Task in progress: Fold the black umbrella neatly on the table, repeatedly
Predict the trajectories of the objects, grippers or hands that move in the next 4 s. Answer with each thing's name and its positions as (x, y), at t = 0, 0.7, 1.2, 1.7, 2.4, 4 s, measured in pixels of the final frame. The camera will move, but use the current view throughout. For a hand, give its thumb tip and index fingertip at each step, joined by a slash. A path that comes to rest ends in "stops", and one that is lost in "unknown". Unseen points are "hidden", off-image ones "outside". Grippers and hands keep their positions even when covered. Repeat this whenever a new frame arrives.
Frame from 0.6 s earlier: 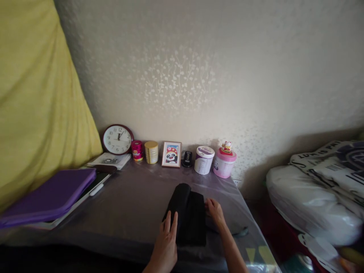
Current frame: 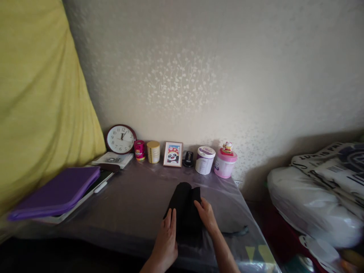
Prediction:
left hand: (168, 244)/(174, 211) (167, 241)/(172, 217) (166, 240)/(178, 215) (166, 242)/(170, 216) (167, 241)/(168, 217) (171, 235)/(166, 215)
right hand: (195, 201)/(195, 203) (176, 196)/(178, 190) (175, 195)/(176, 190) (175, 205)/(170, 204) (183, 185)/(180, 183) (192, 200)/(190, 196)

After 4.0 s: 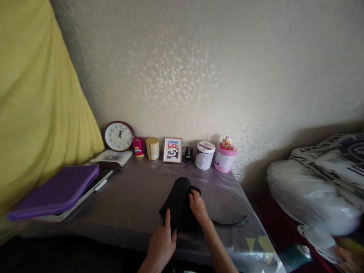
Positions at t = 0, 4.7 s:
black folding umbrella: (180, 206) (186, 213)
left hand: (173, 229)/(168, 210) (189, 259)/(175, 228)
right hand: (192, 195)/(191, 191) (187, 200)/(195, 191)

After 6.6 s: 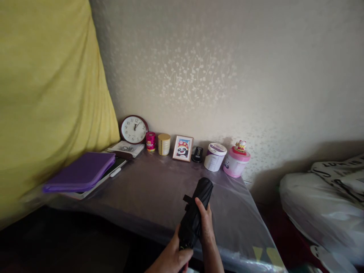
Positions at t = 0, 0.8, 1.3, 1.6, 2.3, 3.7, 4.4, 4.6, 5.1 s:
black folding umbrella: (195, 212) (189, 210) (189, 208) (190, 206) (191, 207) (195, 210) (192, 209) (191, 208) (182, 203)
left hand: (193, 252)/(189, 223) (169, 233)/(179, 206) (181, 223)/(185, 201) (179, 223)/(187, 205) (179, 226)/(188, 212) (173, 231)/(184, 213) (168, 232)/(184, 211) (164, 233)/(183, 211) (164, 213)/(171, 198)

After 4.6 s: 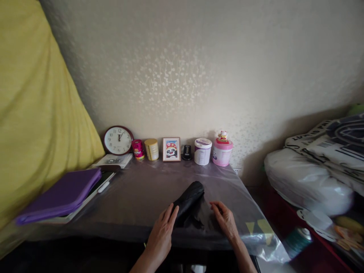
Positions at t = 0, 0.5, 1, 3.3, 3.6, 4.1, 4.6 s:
black folding umbrella: (185, 202) (177, 199) (175, 198) (172, 193) (178, 194) (188, 199) (192, 205)
left hand: (162, 232)/(178, 206) (160, 213)/(165, 197) (151, 213)/(159, 194) unknown
right hand: (213, 205)/(210, 205) (213, 207)/(209, 207) (214, 208)/(209, 208) (188, 196)/(188, 204) (205, 202)/(208, 207) (233, 215)/(231, 218) (203, 189)/(194, 181)

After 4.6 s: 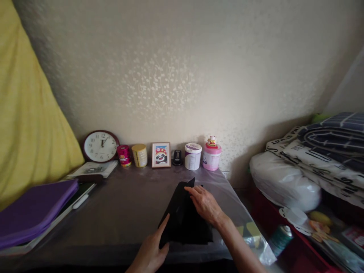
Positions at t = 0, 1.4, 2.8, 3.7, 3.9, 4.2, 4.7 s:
left hand: (165, 242)/(168, 214) (170, 247)/(173, 220) (170, 250)/(168, 218) (174, 240)/(166, 216) (173, 241)/(165, 218) (172, 240)/(166, 221) (178, 232)/(180, 221)
right hand: (193, 196)/(184, 188) (169, 200)/(167, 200) (183, 184)/(182, 188) unknown

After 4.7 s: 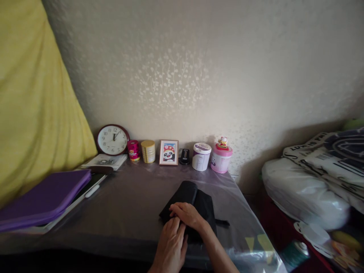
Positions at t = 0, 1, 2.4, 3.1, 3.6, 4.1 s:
left hand: (183, 235)/(186, 223) (177, 237)/(184, 215) (175, 245)/(181, 213) (175, 247)/(180, 213) (178, 243)/(181, 217) (173, 244)/(183, 214)
right hand: (173, 205)/(169, 214) (181, 189)/(177, 192) (213, 211)/(212, 211) (199, 196)/(198, 192) (178, 193)/(181, 186) (176, 195)/(178, 187)

